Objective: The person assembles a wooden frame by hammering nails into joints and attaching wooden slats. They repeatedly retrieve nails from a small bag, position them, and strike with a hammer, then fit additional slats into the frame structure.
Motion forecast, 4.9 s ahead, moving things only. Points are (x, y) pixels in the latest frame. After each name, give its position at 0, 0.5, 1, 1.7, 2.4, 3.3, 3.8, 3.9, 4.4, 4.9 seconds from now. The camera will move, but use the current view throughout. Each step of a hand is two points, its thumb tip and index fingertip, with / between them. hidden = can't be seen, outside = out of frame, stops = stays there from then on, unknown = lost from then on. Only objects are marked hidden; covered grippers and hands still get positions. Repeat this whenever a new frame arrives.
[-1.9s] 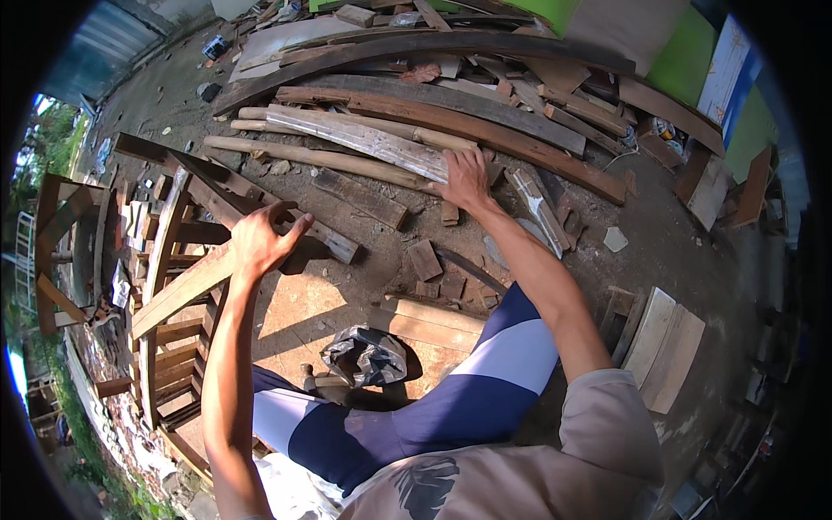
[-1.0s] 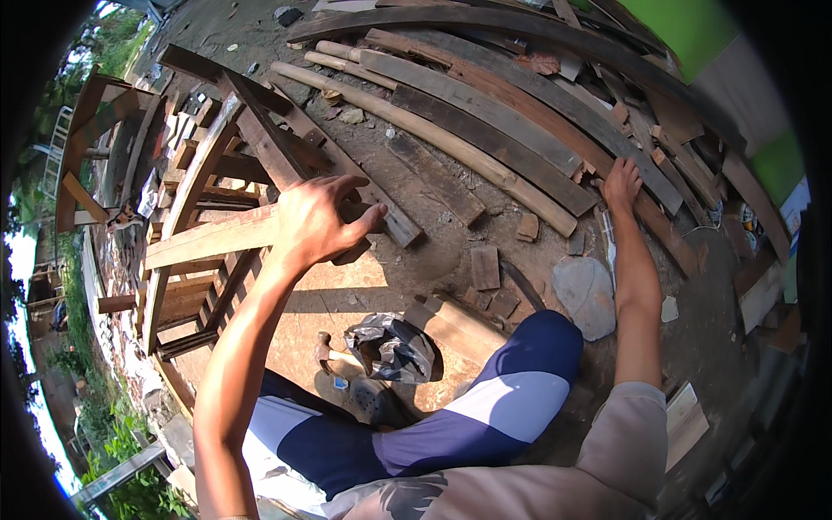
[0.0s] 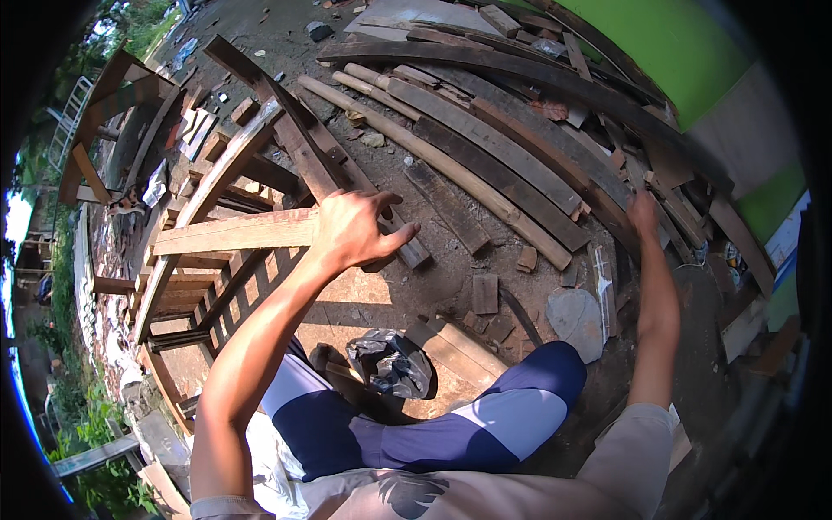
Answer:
long reddish-brown wooden beam: (572, 172) (567, 173) (551, 163) (562, 168) (581, 189) (606, 157) (706, 230) (727, 282) (349, 272) (190, 308)
long weathered dark gray plank: (572, 147) (572, 147) (572, 147) (530, 122) (563, 140) (556, 169) (556, 169) (556, 169) (556, 169) hidden
left hand: (411, 230)/(391, 202) (409, 231)/(388, 205) (404, 232)/(384, 205) (410, 226)/(387, 198) (410, 222)/(388, 197) (407, 223)/(385, 196) (406, 218)/(385, 183) (467, 242)/(454, 198) (254, 312)/(252, 282) (157, 364)/(162, 357)
right hand: (627, 202)/(636, 187) (595, 221)/(615, 207) (602, 198)/(622, 180) (610, 194)/(618, 192) (611, 184)/(628, 171) (640, 194)/(649, 170) (737, 359)/(761, 349) (732, 394)/(755, 394) (547, 377)/(561, 403) (233, 302)/(182, 285)

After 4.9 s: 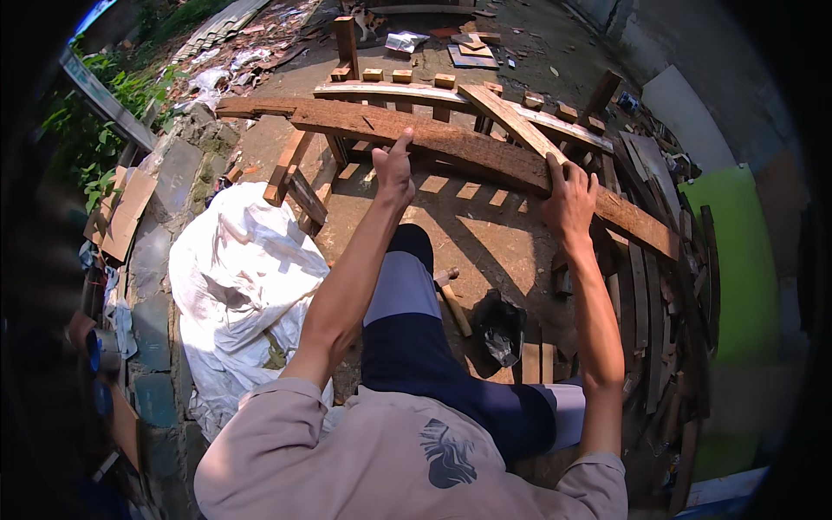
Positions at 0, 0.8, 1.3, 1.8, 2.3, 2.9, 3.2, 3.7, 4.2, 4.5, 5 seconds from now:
long reddish-brown wooden beam: (462, 146) (420, 142) (451, 149) (459, 147) (413, 156) (316, 178) (336, 155) (405, 157) (441, 155) (463, 180) (444, 198)
left hand: (410, 130)/(397, 131) (354, 132)/(348, 137) (357, 134)/(359, 135) (354, 131)/(357, 134) (339, 162)/(341, 157) (262, 172)/(262, 163) (323, 161)/(324, 155) (442, 166)/(409, 173) (481, 167)/(457, 170) (504, 196)/(493, 201) (451, 187)/(441, 201)
right hand: (540, 194)/(552, 153) (479, 168)/(499, 131) (640, 213)/(627, 217) (622, 205)/(617, 206) (551, 267)/(562, 257) (467, 234)/(473, 200) (513, 205)/(512, 177) (498, 212)/(523, 176) (507, 199)/(507, 171) (536, 206)/(533, 192) (489, 209)/(484, 192)

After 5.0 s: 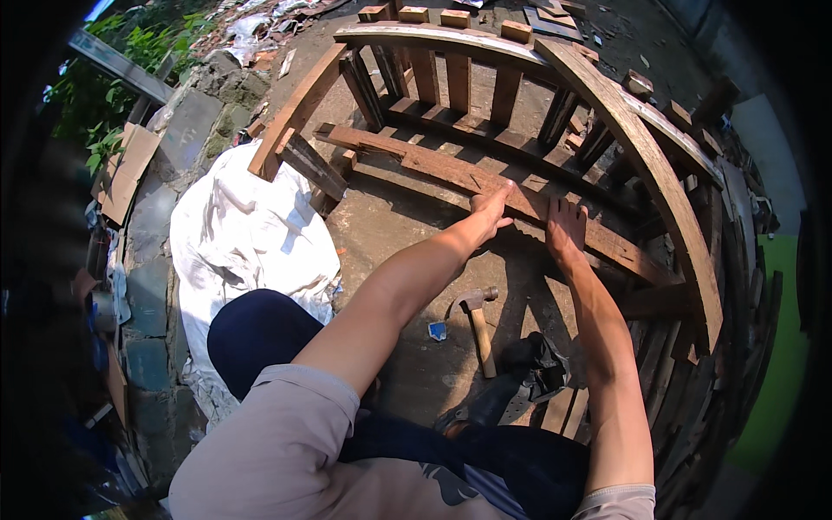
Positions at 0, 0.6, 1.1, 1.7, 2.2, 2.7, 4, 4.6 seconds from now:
long reddish-brown wooden beam: (501, 192) (470, 202) (482, 208) (450, 201) (449, 198) (471, 178) (509, 280) (594, 459)
left hand: (512, 181)/(496, 195) (412, 175)/(408, 191) (418, 174)/(419, 195) (418, 178)/(419, 193) (433, 182)/(433, 199) (380, 136)/(386, 147) (498, 248)/(487, 261) (589, 436)/(570, 442)
right hand: (555, 219)/(554, 196) (513, 254)/(538, 233) (603, 251)/(620, 256) (622, 250)/(630, 263) (610, 245)/(621, 252) (571, 254)/(593, 219) (543, 400)/(596, 364) (577, 506)/(614, 484)

